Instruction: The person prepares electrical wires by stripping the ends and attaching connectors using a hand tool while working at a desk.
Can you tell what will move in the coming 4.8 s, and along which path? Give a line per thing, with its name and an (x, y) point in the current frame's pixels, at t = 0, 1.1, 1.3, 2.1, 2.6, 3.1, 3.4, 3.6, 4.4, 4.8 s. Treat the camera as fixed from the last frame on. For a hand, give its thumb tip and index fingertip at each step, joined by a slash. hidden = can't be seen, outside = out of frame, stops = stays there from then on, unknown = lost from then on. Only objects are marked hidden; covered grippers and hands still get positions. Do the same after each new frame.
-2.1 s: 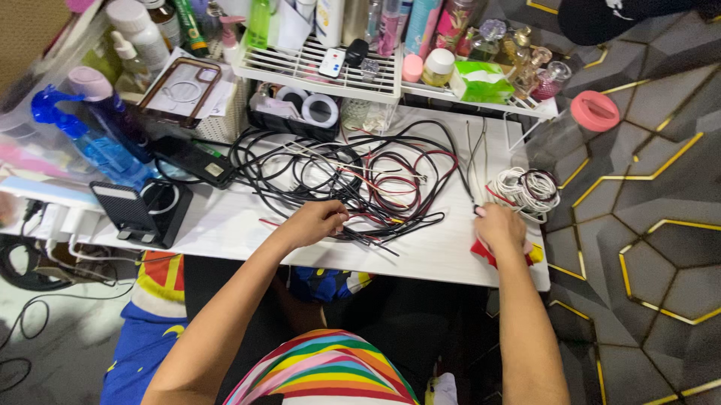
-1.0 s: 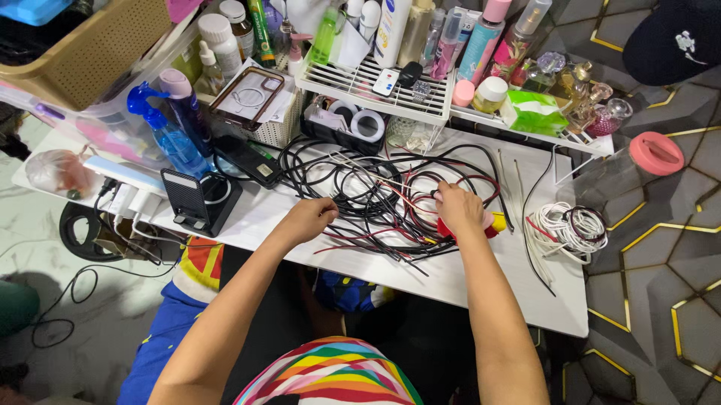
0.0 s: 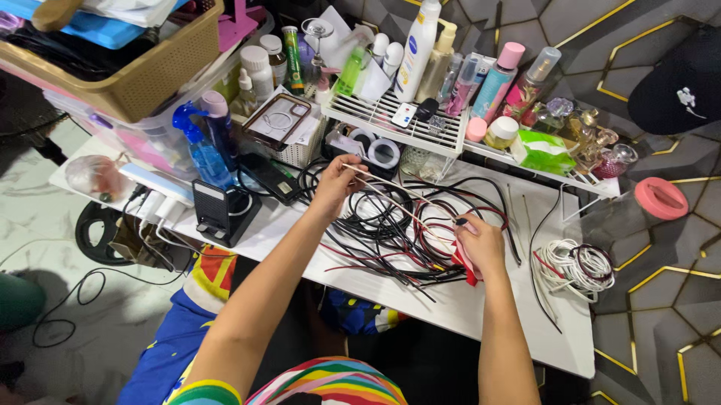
red, navy and yellow cloth: (465, 261) (544, 256) (537, 261) (452, 271) (451, 266) (442, 268) (427, 254) (423, 255) (410, 245) (419, 250)
long white wire: (400, 192) (461, 169) (439, 186) (347, 204) (344, 207) (356, 206) (358, 228) (367, 251) (376, 235) (374, 243)
small black hand tool: (460, 222) (544, 208) (534, 216) (435, 231) (427, 224) (421, 217) (426, 217) (430, 217) (445, 216) (458, 224)
left hand: (353, 166)/(357, 161) (397, 126)/(405, 144) (396, 158)/(399, 174) (383, 213)/(380, 218) (386, 208)/(385, 215) (390, 205)/(392, 215) (392, 222)/(392, 234) (384, 248)/(389, 257) (374, 234)/(371, 235) (369, 231)/(377, 241)
right hand: (458, 228)/(458, 219) (541, 215)/(543, 201) (533, 223)/(534, 210) (438, 239)/(438, 231) (388, 265)/(394, 262) (418, 229)/(426, 220) (444, 210)/(433, 208) (440, 211)/(429, 217) (436, 216)/(439, 214) (453, 220)/(443, 220)

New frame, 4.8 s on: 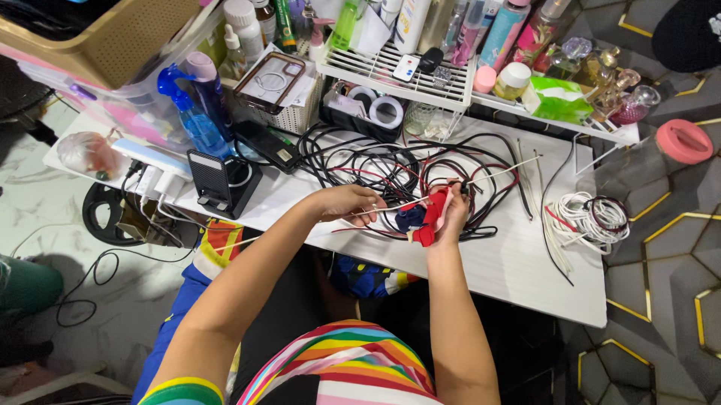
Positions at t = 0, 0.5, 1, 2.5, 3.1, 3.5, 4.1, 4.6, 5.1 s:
red, navy and yellow cloth: (425, 216) (420, 214) (416, 210) (430, 208) (423, 214) (419, 214) (416, 219) (460, 211) (441, 204)
long white wire: (377, 210) (379, 212) (374, 204) (385, 216) (387, 208) (384, 208) (380, 208) (374, 194) (395, 205)
left hand: (372, 199)/(381, 208) (391, 207)/(392, 206) (378, 209)/(380, 206) (376, 219)/(384, 213) (382, 215)/(392, 204) (380, 215)/(386, 208) (382, 209)/(380, 206) (384, 191)/(383, 189) (405, 206)/(404, 204)
right hand: (459, 183)/(448, 184) (455, 185)/(449, 189) (451, 182)/(445, 186) (459, 173)/(450, 178) (455, 186)/(445, 190) (451, 184)/(444, 188) (446, 185)/(435, 191) (491, 204)/(479, 195) (481, 190)/(439, 177)

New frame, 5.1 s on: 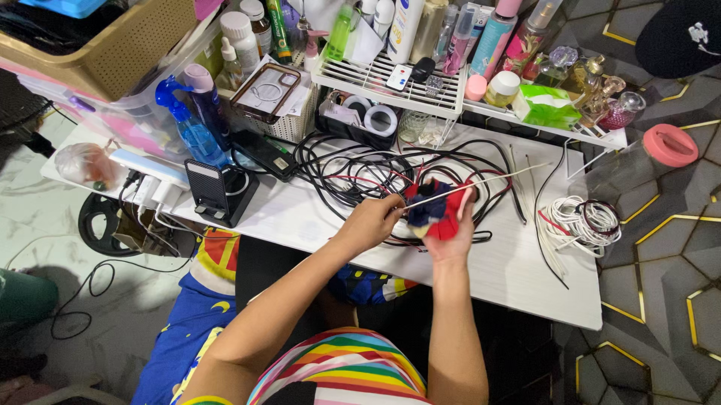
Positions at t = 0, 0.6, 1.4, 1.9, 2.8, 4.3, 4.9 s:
red, navy and yellow cloth: (437, 209) (414, 215) (480, 191) (410, 211) (462, 196) (473, 196) (415, 206)
long white wire: (392, 210) (371, 236) (362, 225) (370, 235) (362, 216) (359, 215) (371, 220)
small black hand tool: hidden (436, 191) (519, 177) (440, 187) hidden (514, 184) hidden
left hand: (402, 211)/(401, 209) (393, 233)/(396, 223) (360, 225)/(358, 238) (384, 231)/(379, 229) (371, 213)/(369, 219) (361, 216)/(357, 221) (383, 223)/(378, 217)
right hand: (477, 194)/(435, 182) (418, 196)/(418, 194) (507, 170)/(492, 173) (429, 193)/(422, 191) (497, 178)/(464, 181) (504, 173)/(488, 183) (437, 180)/(430, 182)

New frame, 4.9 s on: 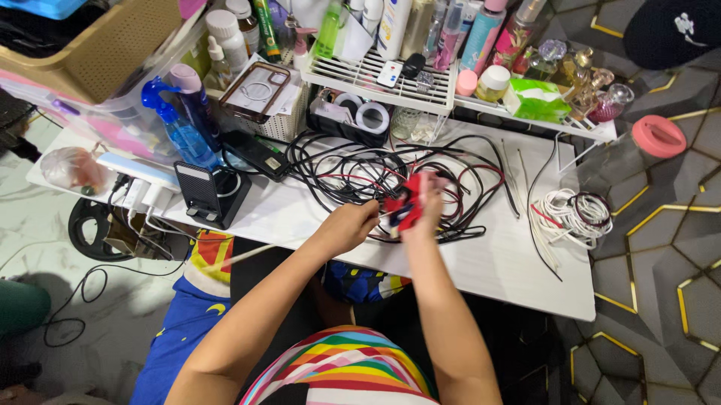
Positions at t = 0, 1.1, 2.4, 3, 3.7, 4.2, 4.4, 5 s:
red, navy and yellow cloth: (410, 202) (421, 208) (442, 199) (435, 201) (440, 199) (423, 208) (461, 200) (464, 197)
small black hand tool: hidden (457, 190) hidden hidden (481, 180) (456, 183) (499, 175) (509, 189)
left hand: (378, 220)/(373, 215) (376, 219)/(373, 217) (373, 221)/(372, 224) (369, 227)/(365, 225) (373, 216)/(370, 224) (376, 225)/(374, 223) (364, 233)/(360, 231) (370, 215)/(366, 224)
right hand: (431, 176)/(424, 178) (442, 182)/(434, 188) (470, 175)/(452, 185) (458, 169)/(451, 178) (465, 171)/(456, 184) (442, 181)/(434, 182) (481, 168)/(479, 175) (495, 178)/(479, 184)

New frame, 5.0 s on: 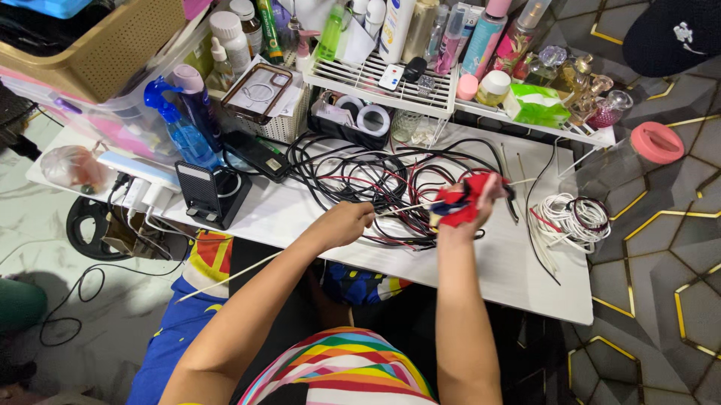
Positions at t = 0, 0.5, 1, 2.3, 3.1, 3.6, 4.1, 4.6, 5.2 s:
red, navy and yellow cloth: (464, 199) (394, 215) (474, 199) (480, 206) (404, 221) (453, 212) (430, 220) (436, 221) (469, 221)
long white wire: (363, 218) (362, 224) (359, 232) (368, 230) (381, 223) (392, 226) stops
small black hand tool: (508, 191) (426, 192) (515, 182) (524, 195) (437, 202) (488, 188) (480, 195) (471, 202) (511, 211)
left hand: (371, 216)/(367, 224) (376, 221)/(380, 216) (354, 236)/(352, 234) (366, 232)/(364, 236) (383, 225)/(379, 223) (380, 228)/(376, 232) (384, 229)/(378, 235) (381, 236)/(379, 235) (369, 231)/(366, 235)
right hand: (495, 181)/(479, 186) (413, 192)/(409, 187) (503, 175)/(491, 178) (511, 182)/(496, 202) (420, 200)/(416, 197) (475, 186)/(465, 196) (454, 194)/(442, 200) (456, 195)/(451, 200) (495, 203)/(487, 206)

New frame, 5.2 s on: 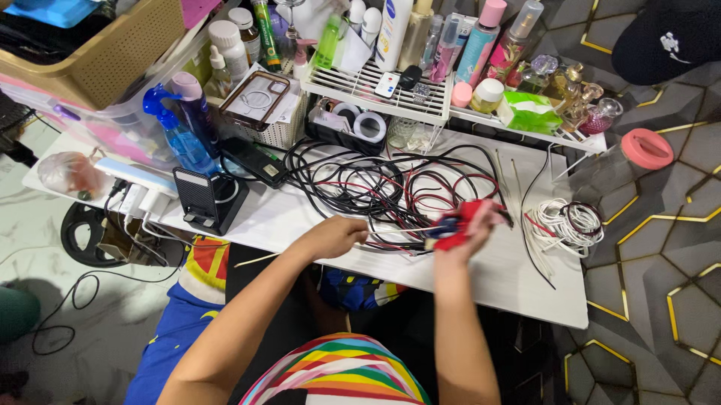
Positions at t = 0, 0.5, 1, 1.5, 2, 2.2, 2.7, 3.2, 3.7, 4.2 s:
red, navy and yellow cloth: (464, 225) (456, 203) (453, 241) (438, 227) (461, 187) (484, 185) (377, 228) (447, 207) (476, 203) (384, 224)
long white wire: (383, 232) (518, 95) (313, 178) (342, 207) (340, 203) (342, 202) (358, 222) (345, 222) (345, 220) (353, 223)
small black hand tool: (505, 215) (490, 163) (400, 180) (455, 180) (495, 180) (508, 180) (407, 202) (480, 184) (513, 188) (415, 204)
left hand: (366, 235)/(363, 239) (387, 244)/(384, 247) (381, 202)/(380, 189) (334, 214)/(329, 213) (329, 207)/(325, 217) (337, 205)/(332, 215) (370, 222)/(373, 216) (335, 226)/(331, 227) (331, 224)/(327, 232) (369, 226)/(369, 221)
right hand: (489, 207)/(482, 210) (477, 170)/(469, 167) (414, 216)/(416, 214) (406, 207)/(398, 200) (467, 191)/(464, 175) (491, 185)/(489, 176) (394, 208)/(389, 200) (465, 182)/(462, 184) (505, 180)/(491, 183) (397, 204)/(399, 200)

